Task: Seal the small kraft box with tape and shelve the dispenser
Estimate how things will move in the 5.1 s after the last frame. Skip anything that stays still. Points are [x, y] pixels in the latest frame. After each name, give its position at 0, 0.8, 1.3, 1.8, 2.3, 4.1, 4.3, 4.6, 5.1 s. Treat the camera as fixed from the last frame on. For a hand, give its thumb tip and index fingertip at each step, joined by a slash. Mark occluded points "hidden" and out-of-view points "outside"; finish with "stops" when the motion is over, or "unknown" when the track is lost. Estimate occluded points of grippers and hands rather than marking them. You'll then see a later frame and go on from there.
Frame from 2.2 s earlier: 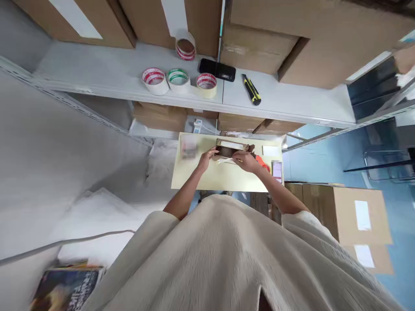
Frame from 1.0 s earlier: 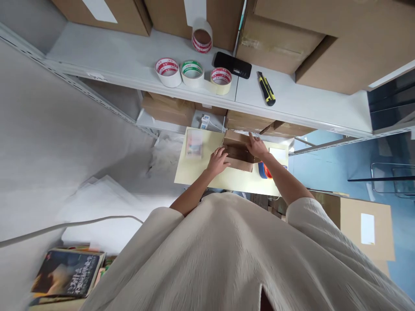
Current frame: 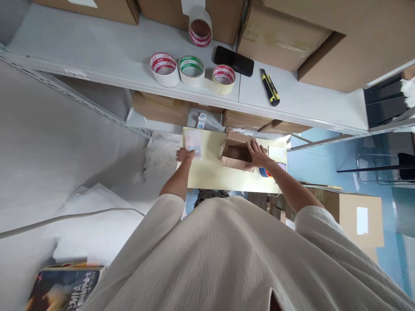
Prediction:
pale plastic-wrapped packet: [193, 143] [244, 152] [243, 153] [245, 156] [246, 153] hidden hidden hidden hidden
scrap strip of tape: hidden hidden hidden [242, 173] [242, 173] [260, 157] [261, 156] [262, 155] [263, 153]
left hand: [196, 147]/[194, 147] [231, 148]/[235, 144] [235, 150]/[238, 146] [236, 162]/[239, 149] [239, 158]/[243, 141] [237, 159]/[239, 147] stops
right hand: [243, 168]/[247, 142] [242, 165]/[247, 141] [244, 166]/[248, 140] [253, 150]/[263, 135] [258, 146]/[255, 148] [262, 151]/[267, 158] unknown

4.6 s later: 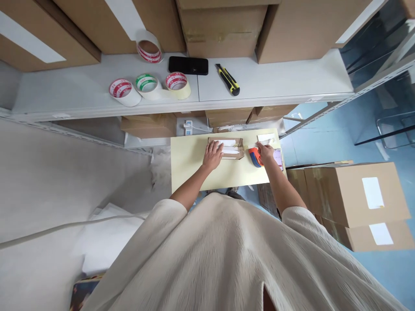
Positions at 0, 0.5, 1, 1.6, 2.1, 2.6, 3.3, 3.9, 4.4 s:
orange and blue tape dispenser: [255, 157] [255, 157] [255, 154] [251, 140] [213, 147] [207, 148] [190, 150] [189, 150] [199, 149]
left hand: [222, 155]/[222, 144] [223, 156]/[222, 145] [219, 155]/[218, 143] [216, 154]/[217, 144] [210, 150]/[213, 140] [211, 142]/[205, 137] unknown

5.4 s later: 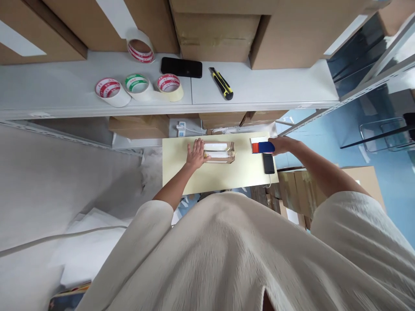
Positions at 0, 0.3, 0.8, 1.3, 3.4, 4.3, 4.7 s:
orange and blue tape dispenser: [263, 148] [253, 152] [241, 153] [236, 151] [250, 157] stops
left hand: [210, 156]/[203, 140] [209, 156]/[203, 140] [220, 163]/[216, 142] [225, 165]/[227, 142] [205, 159]/[194, 149] [224, 163]/[225, 152] [226, 163]/[227, 149]
right hand: [273, 156]/[269, 145] [262, 161]/[258, 151] [248, 161]/[245, 150] [236, 157]/[236, 150] [226, 162]/[230, 150] [259, 162]/[259, 159] [257, 161]/[259, 159]

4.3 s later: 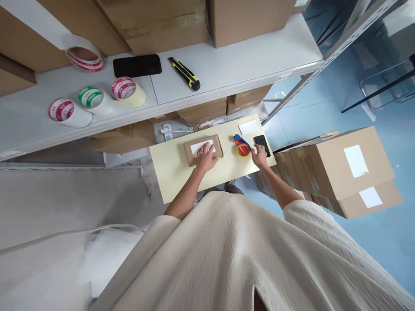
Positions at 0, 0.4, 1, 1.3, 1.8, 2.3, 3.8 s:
orange and blue tape dispenser: [242, 145] [242, 145] [241, 145] [236, 143] [227, 149] [244, 164] [228, 167]
left hand: [215, 158]/[214, 146] [217, 157]/[216, 143] [212, 155]/[210, 141] [216, 132]/[216, 136] unknown
right hand: [251, 148]/[252, 145] [250, 148]/[252, 145] [243, 149]/[245, 146] [239, 146]/[239, 140] [226, 157]/[232, 149] [245, 172]/[249, 168] [229, 172]/[229, 169]

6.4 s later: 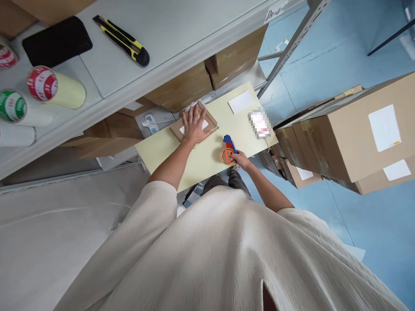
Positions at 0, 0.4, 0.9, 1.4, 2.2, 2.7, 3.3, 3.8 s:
orange and blue tape dispenser: [231, 155] [233, 155] [232, 155] [236, 156] [230, 157] [232, 149] [225, 143] [231, 147]
left hand: [213, 136]/[208, 112] [221, 113]/[214, 108] [212, 139]/[212, 119] [211, 121]/[198, 110] [206, 149]/[213, 130] [220, 128]/[210, 109] [220, 126]/[212, 109] [216, 126]/[210, 110]

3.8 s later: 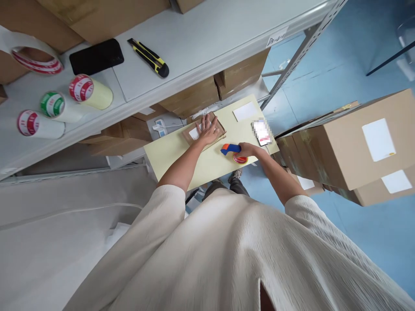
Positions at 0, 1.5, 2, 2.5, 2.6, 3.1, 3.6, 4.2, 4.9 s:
small kraft cardboard box: [204, 131] [202, 152] [201, 148] [196, 149] stops
orange and blue tape dispenser: [233, 152] [235, 141] [235, 141] [235, 136] [236, 136] [230, 111] [197, 34] [185, 46] [197, 32]
left hand: [220, 132]/[215, 117] [186, 150]/[181, 143] [186, 153]/[181, 150] [185, 154]/[179, 148] [188, 152]/[185, 146] [189, 150]/[186, 143] [191, 150]/[187, 143] [201, 110]/[197, 100] [208, 125]/[208, 118]
right hand: [235, 158]/[237, 152] [202, 142]/[208, 133] unknown

